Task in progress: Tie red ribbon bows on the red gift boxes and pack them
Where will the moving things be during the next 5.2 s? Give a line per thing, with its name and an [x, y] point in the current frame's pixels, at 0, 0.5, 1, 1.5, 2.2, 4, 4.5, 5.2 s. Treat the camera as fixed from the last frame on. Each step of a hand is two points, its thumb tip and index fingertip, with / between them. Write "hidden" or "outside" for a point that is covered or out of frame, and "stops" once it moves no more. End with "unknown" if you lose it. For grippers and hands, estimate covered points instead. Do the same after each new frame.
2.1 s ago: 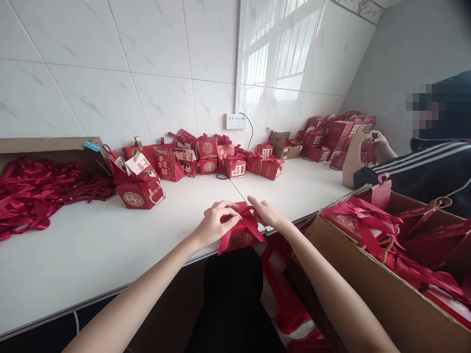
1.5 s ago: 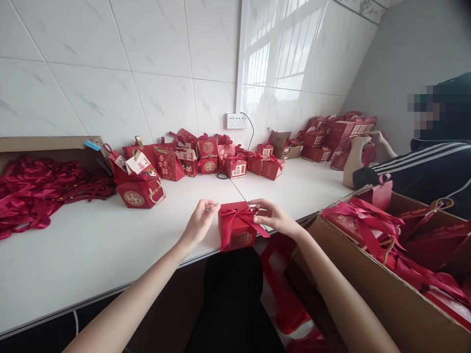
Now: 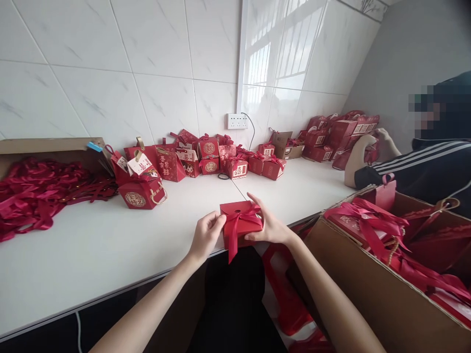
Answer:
red gift box with gold emblem and ribbon bow: [241, 223] [302, 246] outside [421, 270] [398, 243] hidden hidden hidden
red gift box with gold emblem, ribbon bow and cord handle: [142, 191] [142, 191] [142, 191] [142, 191] [142, 191] [142, 191] [142, 191] [166, 197]
left hand: [224, 216]/[214, 231] [260, 237]/[251, 252] [248, 232]/[268, 220] [244, 229]/[268, 219] [209, 207]/[215, 204] [216, 222]/[222, 219] [185, 193]/[186, 183] [176, 204]/[151, 185]
right hand: [244, 240]/[246, 193] [296, 278]/[357, 235] outside [411, 274]/[444, 255] [398, 256]/[399, 228] unknown

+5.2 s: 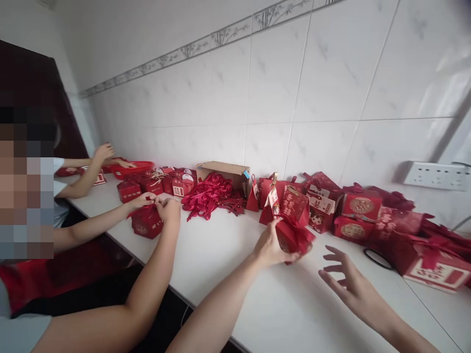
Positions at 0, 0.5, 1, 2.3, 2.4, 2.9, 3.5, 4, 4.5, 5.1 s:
red gift box with gold emblem, ribbon bow and cord handle: [293, 240] [341, 249] [322, 242] [336, 257] [335, 256] [336, 259] [334, 261] [332, 262] stops
left hand: [301, 256]/[281, 218] [350, 282]/[319, 227] [321, 259]/[303, 221] [310, 234]/[301, 242] [309, 234]/[300, 240] [320, 243]/[320, 247] [315, 235]/[313, 235] [316, 239]/[313, 240] [308, 238]/[310, 237] [316, 238]/[314, 245]
right hand: [322, 270]/[323, 252] [344, 263]/[361, 234] [326, 263]/[334, 223] [364, 239]/[352, 250] [363, 240]/[353, 251] [329, 258]/[328, 236] [333, 260]/[323, 247] [334, 261]/[328, 261] [330, 263]/[324, 262] [331, 269]/[327, 268]

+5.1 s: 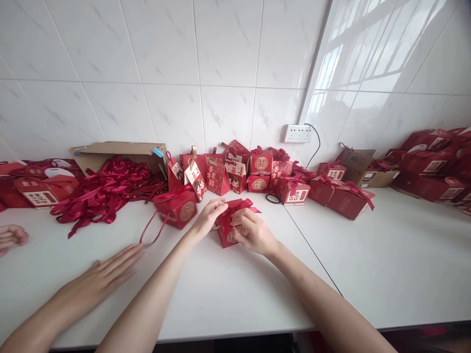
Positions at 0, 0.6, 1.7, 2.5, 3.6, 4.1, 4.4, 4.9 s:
red gift box with gold emblem, ribbon bow and cord handle: [233, 225] [232, 227] [235, 228] [236, 229] [239, 218] [235, 213] stops
left hand: [226, 206]/[226, 212] [232, 208]/[233, 209] [234, 212]/[233, 214] [236, 214]/[234, 215] [230, 211]/[225, 212] [226, 205]/[219, 214] stops
right hand: [235, 228]/[231, 229] [235, 232]/[232, 234] [246, 203]/[247, 215] [258, 212]/[267, 219] [252, 200]/[253, 209] [246, 208]/[250, 215] [250, 202]/[251, 210] [237, 218]/[243, 219]

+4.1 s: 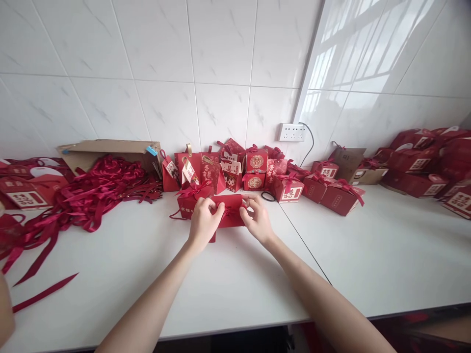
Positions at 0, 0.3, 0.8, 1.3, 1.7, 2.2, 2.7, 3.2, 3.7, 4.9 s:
left hand: [221, 204]/[215, 212] [217, 203]/[216, 209] [218, 202]/[217, 208] [218, 201]/[215, 208] [215, 201]/[212, 208] [212, 202]/[211, 208] [220, 207]/[219, 201] [223, 209]/[224, 210] [224, 209]/[225, 210] [218, 203]/[211, 211]
right hand: [242, 207]/[245, 213] [245, 201]/[246, 208] [233, 216]/[238, 217] [227, 222]/[230, 233] [231, 218]/[234, 230] [221, 234]/[223, 243] [218, 239]/[221, 246] [217, 241]/[218, 248] [209, 251]/[211, 256] [235, 207]/[240, 211]

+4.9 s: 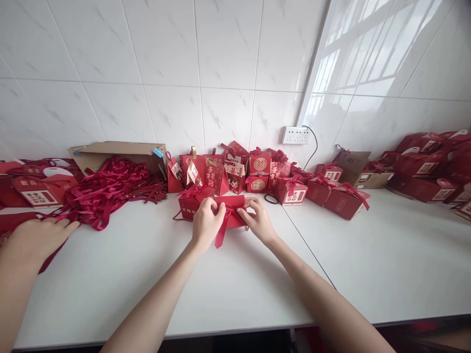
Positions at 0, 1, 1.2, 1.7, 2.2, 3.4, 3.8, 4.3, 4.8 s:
left hand: [222, 204]/[215, 212] [220, 204]/[218, 210] [222, 204]/[220, 211] [220, 205]/[217, 209] [233, 212]/[231, 208] [230, 211]/[225, 200] [235, 215]/[229, 201] stops
right hand: [239, 208]/[243, 212] [248, 199]/[246, 207] [249, 205]/[250, 203] [233, 223]/[225, 223] [231, 232]/[223, 230] [231, 234]/[235, 243] [243, 214]/[254, 235] [242, 219]/[248, 221] [249, 230]/[259, 233]

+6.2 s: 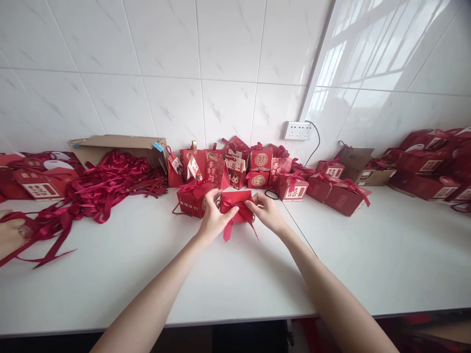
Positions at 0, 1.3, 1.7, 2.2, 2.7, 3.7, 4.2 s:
left hand: [235, 207]/[221, 192] [221, 198]/[216, 206] [218, 197]/[217, 204] [217, 198]/[216, 205] [220, 199]/[218, 205] [244, 218]/[244, 220] [224, 201]/[223, 204]
right hand: [246, 201]/[254, 208] [241, 202]/[248, 209] [242, 201]/[249, 208] [245, 198]/[251, 205] [232, 224]/[244, 187] [241, 214]/[254, 187] [237, 215]/[249, 188]

